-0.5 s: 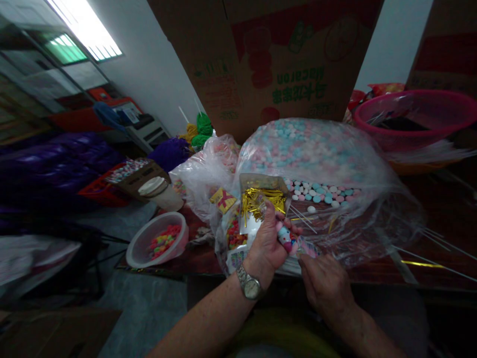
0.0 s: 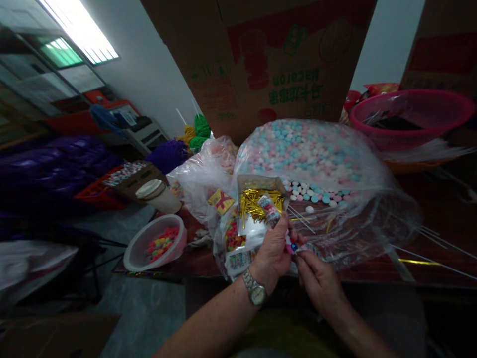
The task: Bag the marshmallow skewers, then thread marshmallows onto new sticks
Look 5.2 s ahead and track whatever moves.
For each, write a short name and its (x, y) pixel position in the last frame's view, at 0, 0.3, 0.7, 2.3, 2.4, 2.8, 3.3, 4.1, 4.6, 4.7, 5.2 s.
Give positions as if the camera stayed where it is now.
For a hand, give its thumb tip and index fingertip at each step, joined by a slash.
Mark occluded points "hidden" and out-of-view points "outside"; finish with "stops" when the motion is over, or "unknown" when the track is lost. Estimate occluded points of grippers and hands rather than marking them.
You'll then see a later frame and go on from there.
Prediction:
marshmallow skewer in printed wrapper: (277, 223) (277, 221) (290, 212) (259, 265) (261, 278) (274, 279) (203, 237) (236, 243) (266, 258) (267, 255) (261, 258)
gold twist tie: hidden hidden hidden hidden hidden hidden (254, 199) (266, 209) (275, 229) (276, 233) (276, 236)
left hand: (286, 212)/(289, 226) (290, 219)/(305, 240) (299, 255)/(295, 248) (281, 245)/(281, 253) (287, 260)/(285, 265) (272, 276)/(280, 268) (206, 214)/(211, 216) (245, 221)/(249, 220) (274, 241)/(278, 251) (273, 238)/(275, 250) (272, 235)/(267, 227)
right hand: (296, 261)/(294, 274) (294, 256)/(287, 261) (308, 242)/(303, 249) (286, 248)/(273, 235) (290, 257)/(277, 252) (286, 264)/(298, 299) (250, 200)/(254, 201) (263, 217)/(263, 215) unknown

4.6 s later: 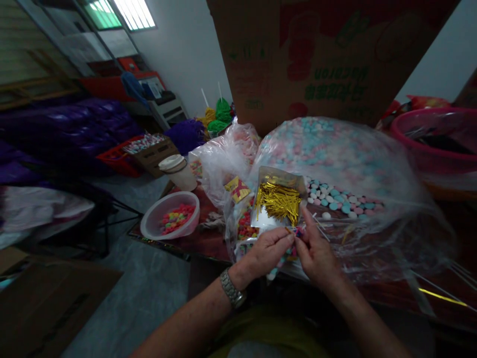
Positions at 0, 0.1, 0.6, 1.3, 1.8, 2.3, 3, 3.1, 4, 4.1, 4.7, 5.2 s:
marshmallow skewer in printed wrapper: (285, 254) (285, 251) (281, 253) (290, 219) (385, 250) hidden hidden hidden hidden hidden hidden hidden
stack of printed wrappers: (292, 266) (292, 266) (292, 266) (292, 266) (292, 266) (290, 251) (273, 246) (274, 246) (287, 252) (286, 255) (294, 251) (278, 247)
left hand: (296, 239)/(297, 249) (296, 236)/(294, 248) (299, 233)/(290, 223) (296, 235)/(303, 240) (324, 268)/(316, 256) (259, 264)/(259, 235) (263, 263)/(265, 236) (264, 265)/(265, 238) (269, 265)/(269, 248) (269, 268)/(270, 249) (275, 259)/(282, 233) (261, 260)/(273, 230)

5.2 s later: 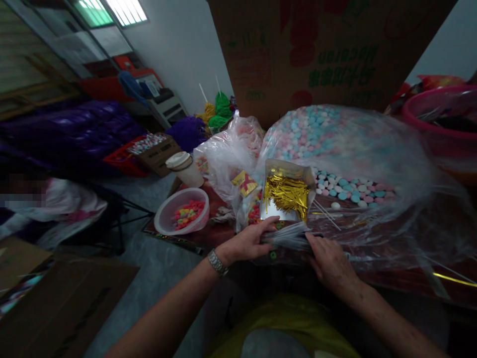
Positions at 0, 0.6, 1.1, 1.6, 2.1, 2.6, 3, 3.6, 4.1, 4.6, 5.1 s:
stack of printed wrappers: (289, 237) (289, 228) (286, 232) (289, 233) (295, 231) (290, 236) (292, 235) (287, 215) (284, 217) (286, 226) (300, 281)
left hand: (273, 249)/(284, 221) (281, 235)/(278, 216) (286, 256)/(283, 219) (284, 243)/(281, 230) (284, 244)/(279, 229) (279, 248)/(281, 227) (285, 252)/(284, 232) (289, 224)/(283, 216) (285, 227)/(276, 215) (291, 239)/(286, 225) (310, 267)/(308, 258)
right hand: (312, 252)/(305, 235) (311, 247)/(296, 233) (297, 249)/(283, 234) (299, 246)/(284, 233) (304, 242)/(309, 215) (304, 253)/(300, 244) (304, 249)/(299, 246) (299, 239)/(294, 240) (303, 247)/(305, 251) (307, 219)/(310, 204) (307, 224)/(299, 234)

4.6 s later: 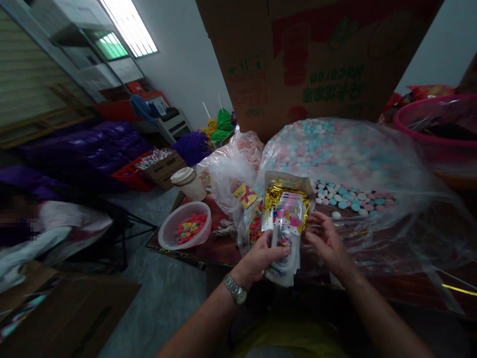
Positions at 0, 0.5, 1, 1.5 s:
stack of printed wrappers: (285, 239) (301, 297) (294, 279) (282, 202)
left hand: (291, 252)/(286, 237) (312, 282)/(310, 272) (300, 252)/(303, 249) (273, 199)/(267, 194)
right hand: (307, 232)/(309, 216) (307, 236)/(300, 246) (344, 227)/(315, 221) (284, 201)/(287, 194)

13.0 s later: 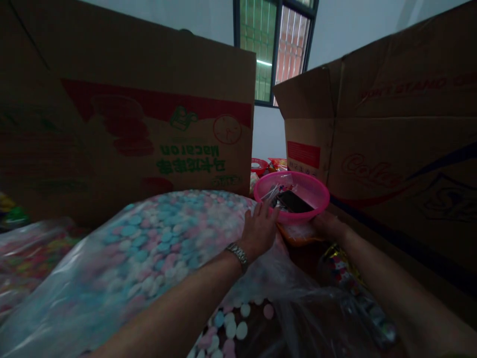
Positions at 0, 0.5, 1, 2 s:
left hand: (273, 230)/(277, 210) (280, 211)/(279, 210) (254, 298)/(258, 277) unknown

